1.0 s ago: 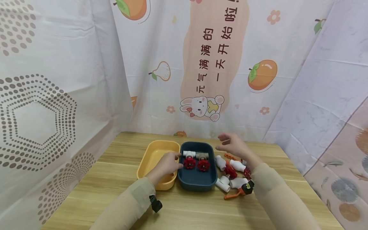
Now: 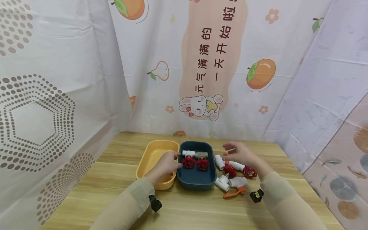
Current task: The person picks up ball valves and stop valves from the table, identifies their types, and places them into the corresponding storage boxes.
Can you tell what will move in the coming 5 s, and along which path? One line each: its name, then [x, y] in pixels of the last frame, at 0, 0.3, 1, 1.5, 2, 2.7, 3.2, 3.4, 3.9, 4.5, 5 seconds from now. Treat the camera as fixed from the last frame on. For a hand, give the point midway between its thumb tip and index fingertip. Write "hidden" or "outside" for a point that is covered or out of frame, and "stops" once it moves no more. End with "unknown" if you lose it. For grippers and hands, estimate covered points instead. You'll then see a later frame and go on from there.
right hand: [222, 153] [223, 157] [224, 162] [225, 166] [225, 170] stops

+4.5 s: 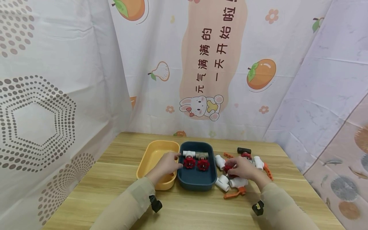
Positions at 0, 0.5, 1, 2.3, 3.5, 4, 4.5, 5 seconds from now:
white stop valve with red handwheel: [226, 178] [227, 176] [228, 175] [232, 168] [222, 160] [213, 158] [205, 159] [199, 161]
right hand: [226, 170] [228, 170] [229, 169] [235, 161] [225, 152] [216, 150] [207, 150] [200, 152]

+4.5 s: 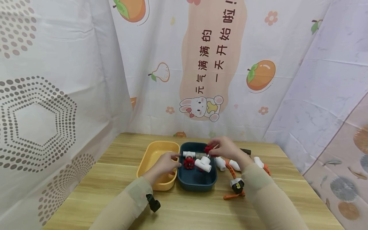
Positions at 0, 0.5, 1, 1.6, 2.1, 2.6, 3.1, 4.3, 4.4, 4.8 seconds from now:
white stop valve with red handwheel: [205, 159] [199, 161] [194, 165] [190, 171] [189, 174] stops
right hand: [207, 151] [200, 152] [195, 156] [189, 162] [187, 165] [189, 162] [190, 160] [207, 149] [209, 148] [216, 144]

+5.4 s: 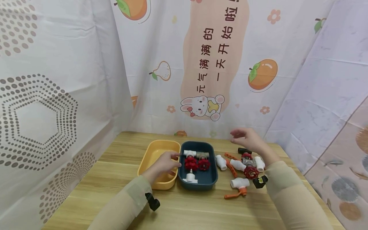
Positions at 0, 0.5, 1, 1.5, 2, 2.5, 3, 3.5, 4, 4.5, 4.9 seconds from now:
black stop valve with red handwheel: [246, 153] [246, 153] [246, 153] [246, 153] [246, 153] [245, 152] [246, 152] [246, 152] [249, 144] stops
right hand: [230, 138] [237, 135] [243, 137] [247, 145] [248, 153] [247, 156] [247, 158] [247, 157] [251, 149] stops

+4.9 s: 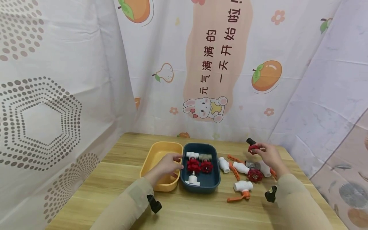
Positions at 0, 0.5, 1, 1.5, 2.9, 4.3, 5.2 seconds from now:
black stop valve with red handwheel: [252, 145] [251, 144] [247, 142] [241, 141] [220, 148] [207, 163] [207, 174]
right hand: [254, 149] [253, 148] [249, 146] [243, 146] [223, 153] [210, 169] [209, 176]

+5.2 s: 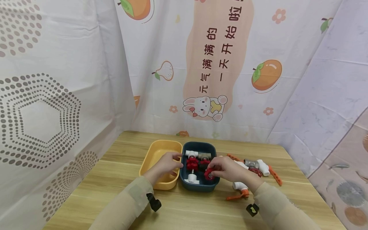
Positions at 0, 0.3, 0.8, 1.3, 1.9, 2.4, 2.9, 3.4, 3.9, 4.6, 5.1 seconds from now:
right hand: [209, 174] [208, 176] [208, 174] [208, 173] [210, 167] [217, 157] [227, 150] [239, 147] [249, 150] [253, 156] [252, 164]

